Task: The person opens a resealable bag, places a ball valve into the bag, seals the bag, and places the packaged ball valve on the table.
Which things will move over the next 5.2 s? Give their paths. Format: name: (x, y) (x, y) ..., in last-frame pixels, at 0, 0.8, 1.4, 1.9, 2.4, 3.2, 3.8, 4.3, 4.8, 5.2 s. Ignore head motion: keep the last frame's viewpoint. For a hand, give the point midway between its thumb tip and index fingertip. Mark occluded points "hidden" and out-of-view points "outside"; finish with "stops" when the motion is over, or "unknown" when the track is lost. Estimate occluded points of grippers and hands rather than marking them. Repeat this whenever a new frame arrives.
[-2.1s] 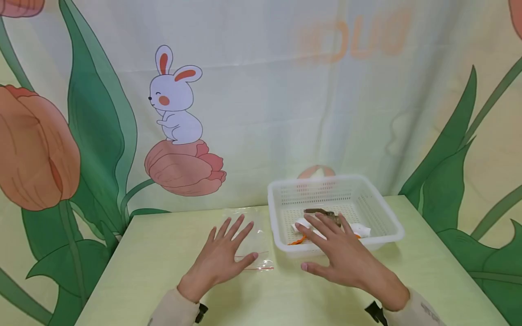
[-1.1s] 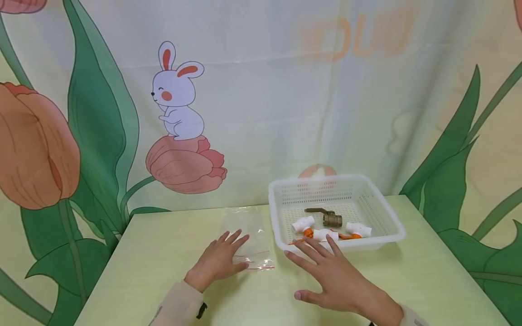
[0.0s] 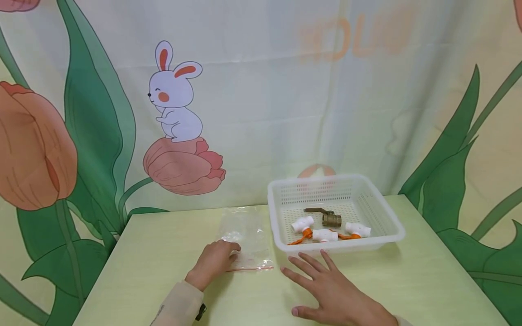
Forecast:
clear resealable bag with red strip: (246, 238) (246, 237) (246, 237) (246, 236) (246, 231) (239, 225) (246, 204) (268, 199) (294, 198) (301, 200)
left hand: (236, 244) (237, 245) (229, 244) (226, 237) (226, 222) (217, 212) (228, 205) (250, 205) (261, 212) (264, 213)

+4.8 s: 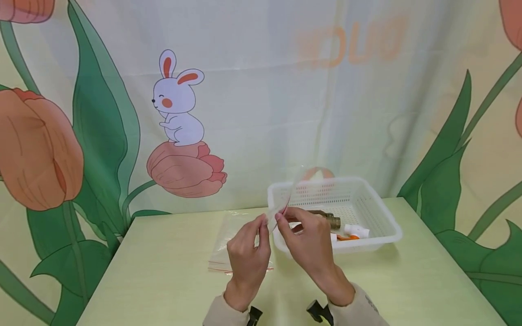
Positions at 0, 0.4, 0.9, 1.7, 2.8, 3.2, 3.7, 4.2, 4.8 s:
clear resealable bag with red strip: (292, 199) (299, 201) (299, 208) (288, 220) (280, 226) (269, 229) (258, 228) (253, 229) (254, 229)
left hand: (260, 212) (263, 214) (266, 216) (254, 220) (251, 225) (243, 225) (235, 225) stops
right hand: (270, 209) (276, 209) (278, 216) (290, 218) (288, 219) (299, 212) (305, 202) (302, 203) (298, 220)

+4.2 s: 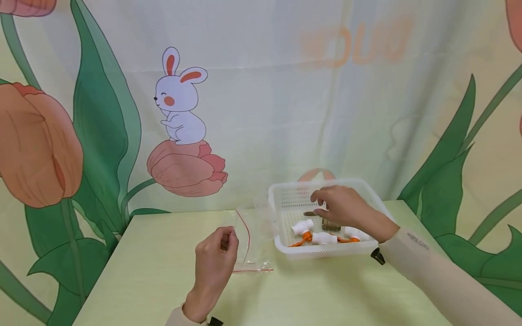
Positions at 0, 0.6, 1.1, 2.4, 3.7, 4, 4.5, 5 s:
white ball valve with orange handle: (304, 232) (304, 232) (304, 232) (299, 233) (302, 231) (304, 230) (302, 224) (301, 204)
right hand: (303, 204) (298, 221) (296, 230) (288, 237) (295, 228) (295, 226) (297, 220) (300, 210)

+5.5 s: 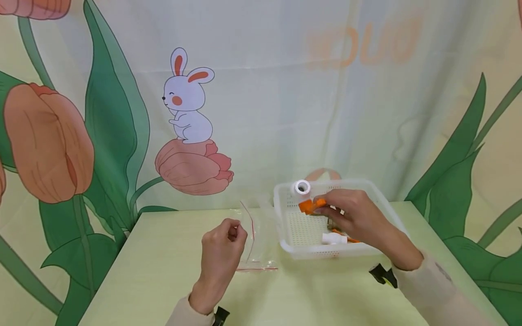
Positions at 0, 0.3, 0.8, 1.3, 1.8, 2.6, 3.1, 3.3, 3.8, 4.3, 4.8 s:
clear resealable bag with red strip: (259, 225) (254, 225) (254, 225) (253, 226) (252, 228) (248, 227) (246, 229) (243, 229) (244, 228) (243, 224) (240, 223)
white ball valve with orange handle: (305, 197) (301, 200) (291, 207) (274, 225) (269, 229) (270, 231) (270, 228) (270, 228) (270, 233) (271, 243) (272, 237)
left hand: (237, 221) (232, 221) (232, 223) (237, 224) (243, 223) (246, 225) stops
right hand: (304, 206) (302, 213) (297, 221) (286, 235) (277, 237) (278, 240) (278, 235) (278, 235) (276, 241) (280, 247) (278, 243)

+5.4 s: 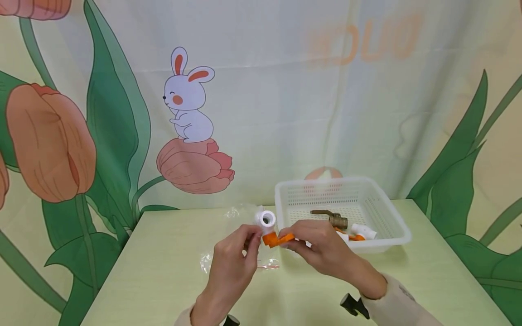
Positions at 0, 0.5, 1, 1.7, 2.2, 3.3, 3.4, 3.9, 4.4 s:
clear resealable bag with red strip: (231, 236) (222, 241) (228, 238) (220, 240) (226, 237) (275, 266) (275, 268) (273, 254) (277, 249)
white ball valve with orange handle: (268, 229) (266, 233) (267, 228) (264, 232) (271, 245) (282, 282) (283, 286) (271, 269) (275, 264)
left hand: (256, 227) (258, 229) (254, 225) (259, 226) (266, 229) (273, 231) (273, 231) (265, 226) (264, 219)
right hand: (273, 236) (269, 237) (275, 229) (271, 233) (271, 241) (269, 234) (269, 234) (280, 225) (288, 228)

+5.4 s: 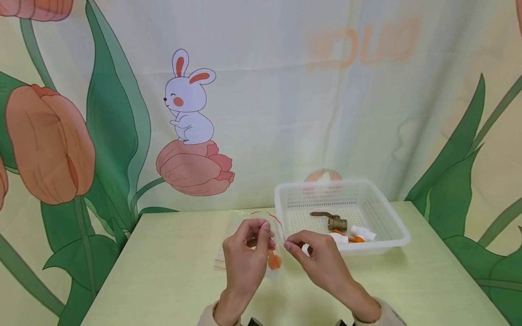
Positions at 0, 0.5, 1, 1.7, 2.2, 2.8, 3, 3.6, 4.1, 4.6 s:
clear resealable bag with red strip: (270, 248) (274, 247) (279, 248) (287, 246) stops
white ball valve with orange handle: (273, 264) (281, 265) (288, 266) (298, 264) (299, 263) (287, 263) (292, 264) (296, 264) stops
left hand: (264, 219) (263, 220) (254, 220) (273, 211) (282, 214) (280, 217) (280, 216) (279, 218) (276, 217) (273, 219)
right hand: (276, 236) (288, 223) (287, 213) (288, 208) (288, 211) (288, 217) (288, 215) stops

